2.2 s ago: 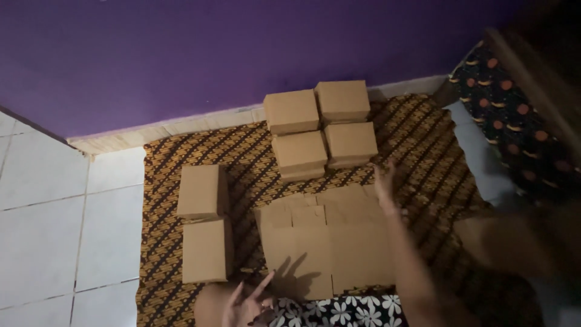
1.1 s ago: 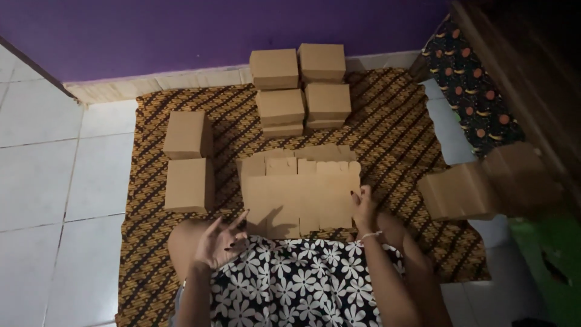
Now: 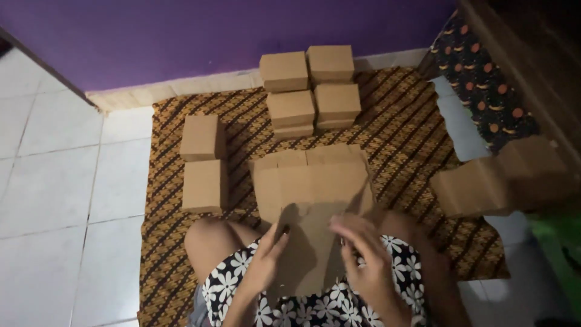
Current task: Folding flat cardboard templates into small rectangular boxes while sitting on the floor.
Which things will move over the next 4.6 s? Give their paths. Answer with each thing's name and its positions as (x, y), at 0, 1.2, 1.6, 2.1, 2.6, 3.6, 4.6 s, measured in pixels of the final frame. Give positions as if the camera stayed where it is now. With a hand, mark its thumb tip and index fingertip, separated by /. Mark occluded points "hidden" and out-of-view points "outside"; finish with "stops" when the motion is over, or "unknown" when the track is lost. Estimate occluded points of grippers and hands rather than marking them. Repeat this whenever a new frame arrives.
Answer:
brown cardboard box template: (316, 241) (299, 225) (300, 229) (307, 223) (306, 229) (312, 214) (314, 216)
left hand: (286, 239)/(291, 218) (289, 241)/(297, 256) (295, 251)/(298, 258) (299, 250)/(295, 245) (316, 256)/(317, 236) (321, 264)/(319, 241) (324, 267)/(321, 246)
right hand: (339, 246)/(331, 226) (331, 245)/(329, 240) (336, 250)/(332, 243) (339, 245)/(338, 235) (338, 249)/(342, 242) (330, 257)/(338, 255) (330, 263)/(337, 259)

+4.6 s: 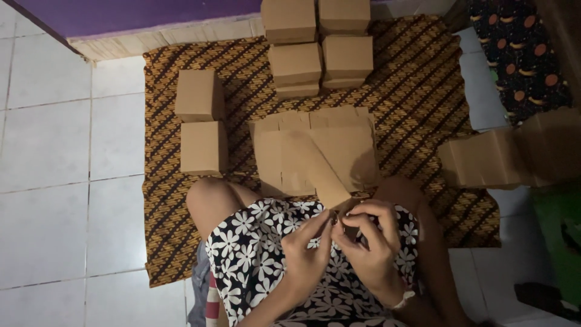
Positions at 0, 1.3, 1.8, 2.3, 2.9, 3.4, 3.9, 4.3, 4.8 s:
brown cardboard box template: (322, 177) (311, 178) (316, 178) (311, 175) (289, 173) (307, 168) (332, 171) stops
left hand: (330, 228)/(328, 208) (309, 211)/(304, 190) (328, 211)/(325, 210) (344, 233)/(351, 230) (322, 199)/(325, 207) (315, 190)/(319, 208) (342, 206)/(345, 222) (356, 214)/(356, 225) (354, 221)/(353, 230)
right hand: (337, 224)/(344, 221) (320, 237)/(308, 210) (341, 224)/(362, 189) (355, 192)/(369, 151) (324, 231)/(355, 208) (325, 224)/(339, 195) (356, 199)/(362, 200) (361, 203)/(369, 209) (368, 210)/(374, 209)

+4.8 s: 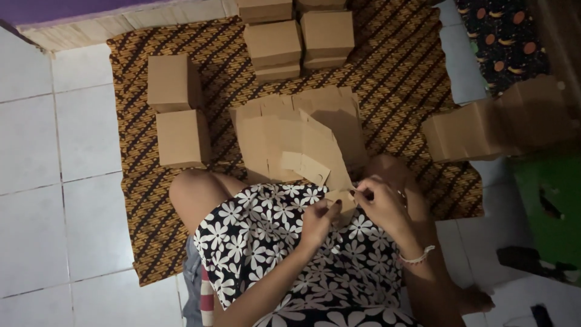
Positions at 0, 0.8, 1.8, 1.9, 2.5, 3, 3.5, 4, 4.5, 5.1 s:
brown cardboard box template: (318, 159) (316, 157) (315, 153) (315, 153) (315, 153) (315, 152) (314, 151) (303, 154) (305, 164) (310, 162)
left hand: (340, 205)/(340, 214) (338, 202)/(344, 206) (343, 207)/(345, 198) (343, 206)/(345, 196) (337, 202)/(338, 192) (338, 198)/(337, 189) (327, 189)/(331, 183) (326, 198)/(324, 190) (327, 214)/(324, 198) (280, 178)/(281, 169)
right hand: (354, 193)/(359, 192) (346, 195)/(354, 198) (343, 193)/(351, 192) (341, 193)/(350, 193) (342, 187)/(348, 187) (341, 189)/(346, 187) (331, 188)/(338, 189) (342, 178)/(341, 175) (309, 167)/(316, 144) (334, 159)/(340, 147)

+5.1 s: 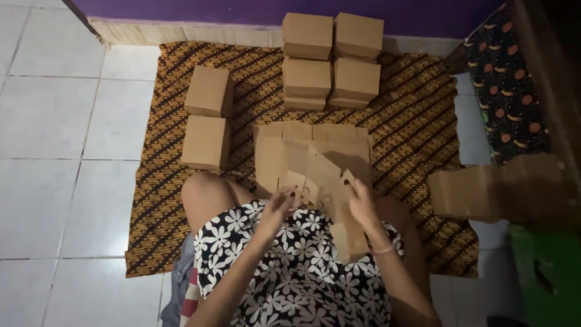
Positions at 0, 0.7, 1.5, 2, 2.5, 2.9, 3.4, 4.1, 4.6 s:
brown cardboard box template: (325, 186) (336, 170) (338, 170) (332, 173) (333, 175) (361, 148) (329, 164) (304, 186) (309, 188)
left hand: (296, 195)/(297, 188) (280, 189)/(258, 174) (299, 211)/(276, 184) (284, 217)/(275, 185) (284, 205)/(270, 178) (334, 232)/(340, 236) (318, 202)/(315, 205) (315, 215)/(310, 215) (318, 223)/(308, 222)
right hand: (348, 189)/(355, 179) (376, 180)/(381, 173) (378, 189)/(383, 188) (401, 186)/(388, 172) (393, 172)/(393, 162) (383, 179)/(385, 167) (355, 192)/(365, 180) (344, 195)/(340, 205) (337, 212)/(339, 209)

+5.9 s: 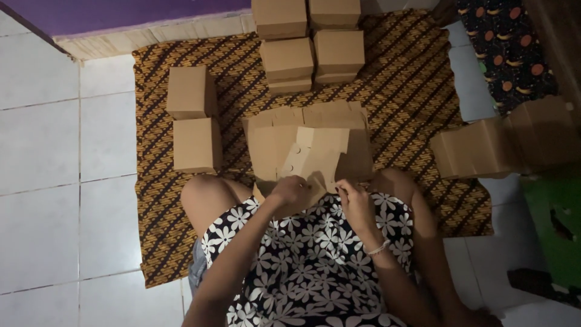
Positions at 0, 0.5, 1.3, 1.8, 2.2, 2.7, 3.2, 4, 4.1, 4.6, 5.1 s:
brown cardboard box template: (310, 168) (315, 172) (314, 173) (312, 148) (320, 165) (316, 165) (321, 165) (316, 162) (316, 162) (319, 166) (323, 170)
left hand: (310, 190)/(309, 190) (303, 198)/(299, 196) (305, 202)/(304, 200) (317, 172)/(318, 180) (329, 163)/(333, 161) (327, 163)/(331, 160) (328, 161)/(329, 158) (324, 166)/(323, 160) (324, 168)/(322, 161) (323, 172)/(322, 169) (325, 176)/(323, 173)
right hand: (340, 189)/(338, 186) (339, 198)/(338, 195) (340, 193)/(340, 203) (342, 164)/(342, 164) (341, 150)/(345, 149) (334, 150)/(343, 151) (337, 152)/(333, 143) (340, 151)/(322, 139) (340, 152)/(321, 139) (340, 160)/(321, 153) (344, 165)/(332, 158)

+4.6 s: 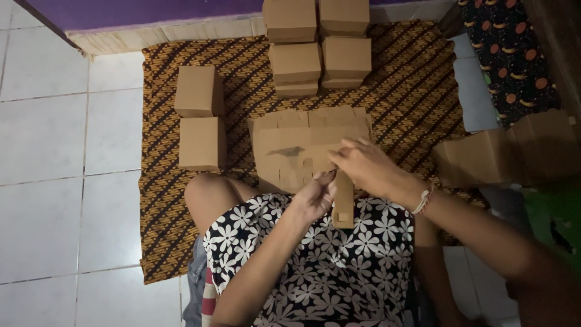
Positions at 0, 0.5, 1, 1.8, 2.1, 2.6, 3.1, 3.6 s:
brown cardboard box template: (327, 168) (330, 172) (335, 176) (330, 177) (321, 175) (336, 184) (300, 176) (305, 177)
left hand: (330, 174)/(329, 171) (332, 178)/(330, 175) (333, 177)/(333, 176) (331, 170)/(335, 169) (311, 157)/(318, 162) (297, 162)/(314, 169) (261, 160)/(275, 159) (321, 188)/(317, 170)
right hand: (348, 163)/(330, 155) (354, 168)/(342, 161) (356, 171)/(349, 169) (356, 180)/(335, 170) (360, 173)/(332, 160) (373, 170)/(373, 141) (373, 162)/(374, 161) (371, 164)/(369, 163)

